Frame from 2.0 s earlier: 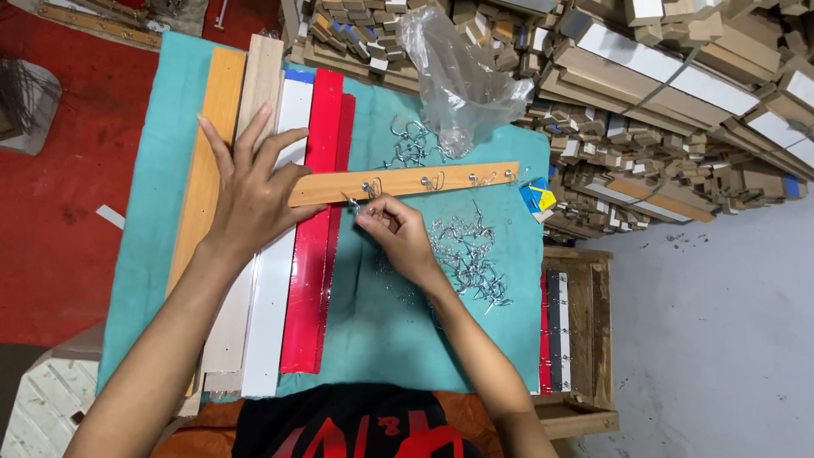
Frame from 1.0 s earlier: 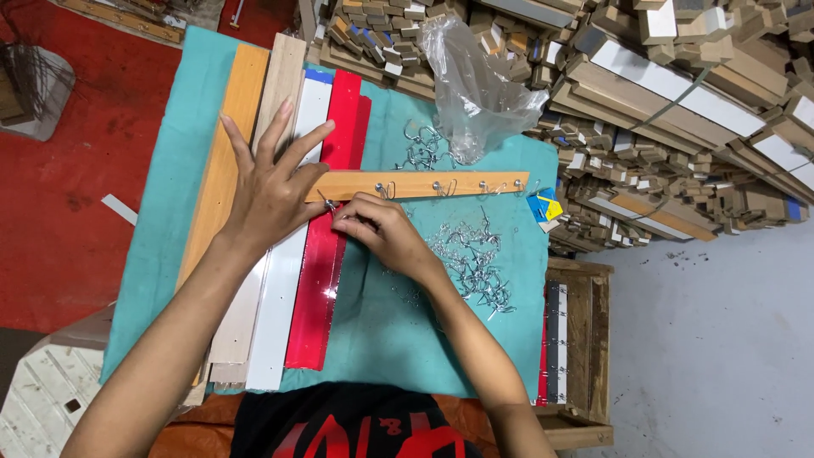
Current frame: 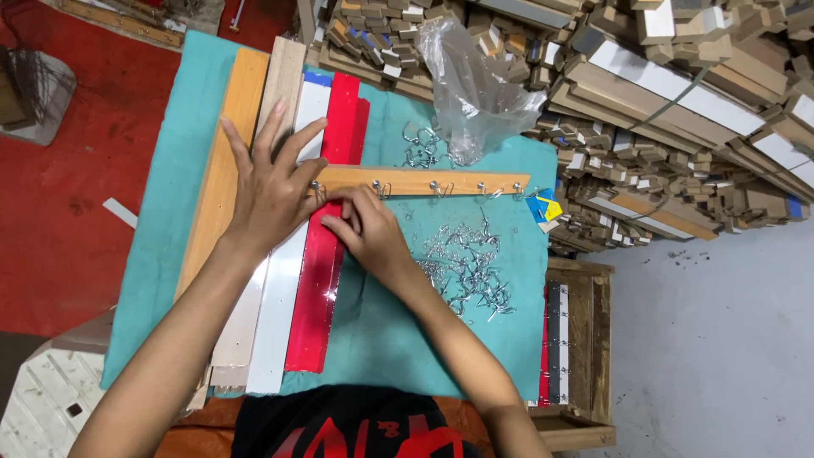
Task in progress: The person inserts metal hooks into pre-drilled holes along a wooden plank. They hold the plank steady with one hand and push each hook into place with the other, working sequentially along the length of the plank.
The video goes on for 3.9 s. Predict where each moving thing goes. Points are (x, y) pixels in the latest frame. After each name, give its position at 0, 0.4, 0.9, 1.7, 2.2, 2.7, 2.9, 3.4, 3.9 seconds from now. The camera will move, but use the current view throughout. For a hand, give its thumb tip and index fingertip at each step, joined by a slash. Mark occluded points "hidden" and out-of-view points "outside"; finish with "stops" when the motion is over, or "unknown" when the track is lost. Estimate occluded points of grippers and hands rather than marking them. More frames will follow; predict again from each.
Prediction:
orange wooden plank with hooks: (404, 182) (407, 181) (401, 182) (358, 196) (364, 197) (359, 197) (349, 195) stops
metal double hook: (315, 190) (316, 192) (290, 196) (243, 204) (242, 194) (238, 194) (230, 192) (226, 211) (226, 217)
left hand: (332, 182)/(322, 161) (324, 182)/(323, 163) (340, 209)/(333, 166) (341, 201)/(352, 181) (379, 216)/(375, 180) (372, 196)/(384, 176) (360, 195)/(380, 176) (367, 181)/(378, 177) (359, 196)/(377, 190)
right hand: (324, 218)/(330, 196) (413, 201)/(414, 165) (416, 202)/(406, 167) (363, 206)/(364, 180) (452, 199)/(465, 197) (456, 195)/(456, 194) (473, 200)/(463, 190) (452, 212)/(455, 185) (457, 212)/(454, 193)

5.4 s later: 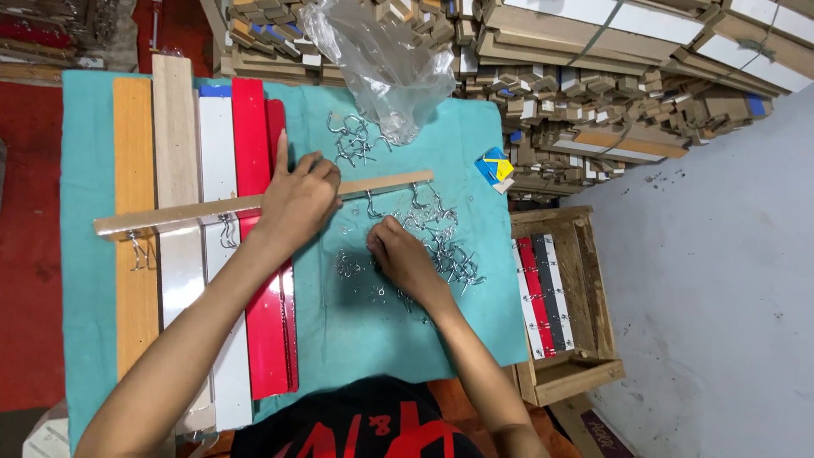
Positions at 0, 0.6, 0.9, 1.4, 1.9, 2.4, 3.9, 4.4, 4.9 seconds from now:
right hand: (371, 247)/(371, 248) (377, 240)/(370, 239) (367, 245)/(356, 234) (363, 246)/(362, 237) (365, 251)/(360, 245) (407, 180)/(403, 177) (400, 175)/(402, 181) (394, 181)/(393, 178) (400, 178)/(391, 174)

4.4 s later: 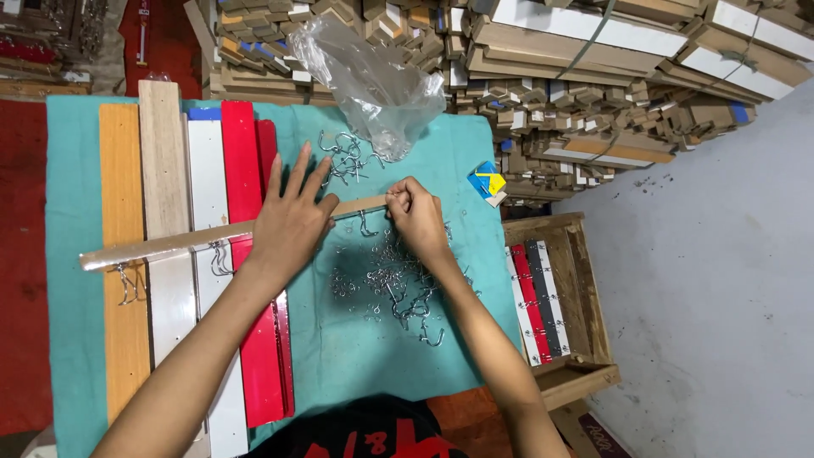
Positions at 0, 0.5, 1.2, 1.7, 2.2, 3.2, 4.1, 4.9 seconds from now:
right hand: (388, 199)/(387, 196) (394, 198)/(386, 195) (386, 195)/(383, 196) (397, 195)/(396, 200) (399, 198)/(402, 211) (404, 193)/(404, 200) (392, 200)/(397, 203) (390, 203)/(400, 200)

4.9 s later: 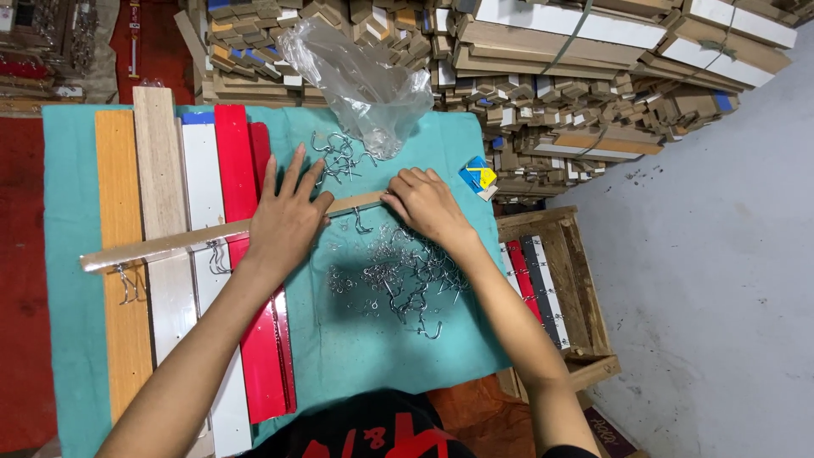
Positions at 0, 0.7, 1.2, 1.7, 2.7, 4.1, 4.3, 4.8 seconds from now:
right hand: (383, 197)/(393, 195) (387, 194)/(385, 194) (385, 192)/(394, 193) (386, 194)/(396, 199) (389, 197)/(391, 205) (388, 195)/(395, 203) (390, 194)/(396, 201) (385, 197)/(394, 212)

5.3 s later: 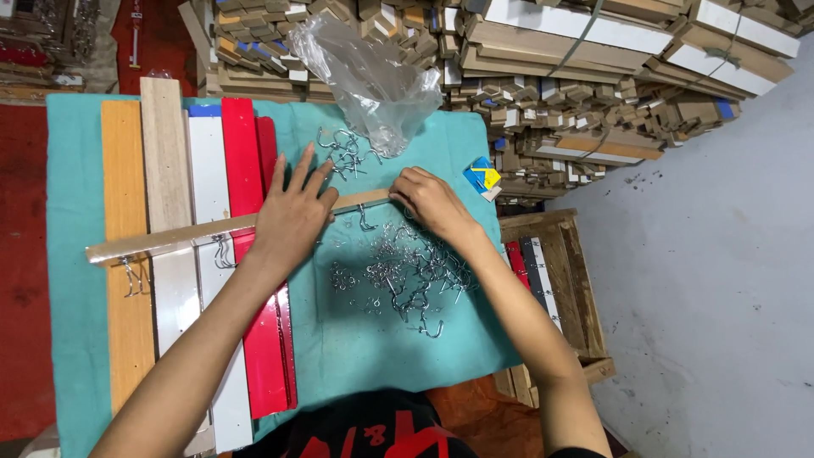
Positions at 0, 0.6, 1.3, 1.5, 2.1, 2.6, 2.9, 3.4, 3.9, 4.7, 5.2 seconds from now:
left hand: (329, 215)/(332, 195) (328, 216)/(332, 196) (329, 216)/(332, 197) (330, 216)/(332, 195) (330, 215)/(332, 196) (329, 216)/(332, 197) (330, 215)/(333, 196) (328, 217)/(332, 198) (350, 210)/(354, 168) (362, 219)/(353, 170) (362, 217)/(351, 173)

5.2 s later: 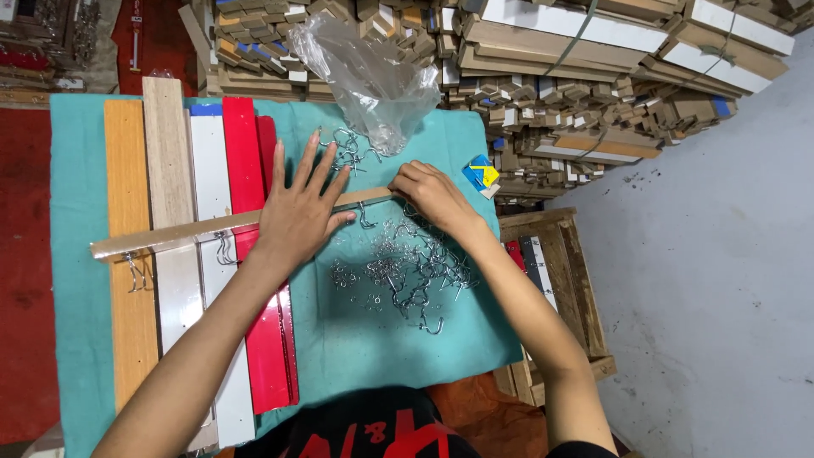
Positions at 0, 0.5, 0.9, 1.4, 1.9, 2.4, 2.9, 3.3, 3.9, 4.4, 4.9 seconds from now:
orange wooden plank with hooks: (261, 216) (261, 217) (262, 217) (260, 217) (260, 216) (263, 218) (261, 218) (261, 216) (263, 218) (265, 214) (297, 219)
metal double hook: (137, 271) (138, 272) (138, 272) (137, 272) (138, 270) (140, 274) (138, 274) (136, 270) (138, 272) (137, 268) (173, 256)
left hand: (362, 213)/(350, 169) (361, 212)/(347, 172) (360, 213)/(348, 173) (359, 214)/(346, 174) (358, 213)/(345, 175) (352, 206)/(326, 193) (352, 205)/(326, 191) (352, 208)/(323, 190) (353, 205)/(325, 189) (347, 203)/(327, 188) (345, 236)/(308, 191)
right hand: (395, 189)/(399, 191) (393, 186)/(389, 186) (392, 191)/(396, 194) (396, 193)/(390, 186) (387, 185)/(397, 188) (393, 188)/(396, 188) (400, 192)/(394, 195) (393, 195)/(398, 193) (389, 190)/(390, 189) (369, 226)/(377, 206) (393, 206)/(393, 207)

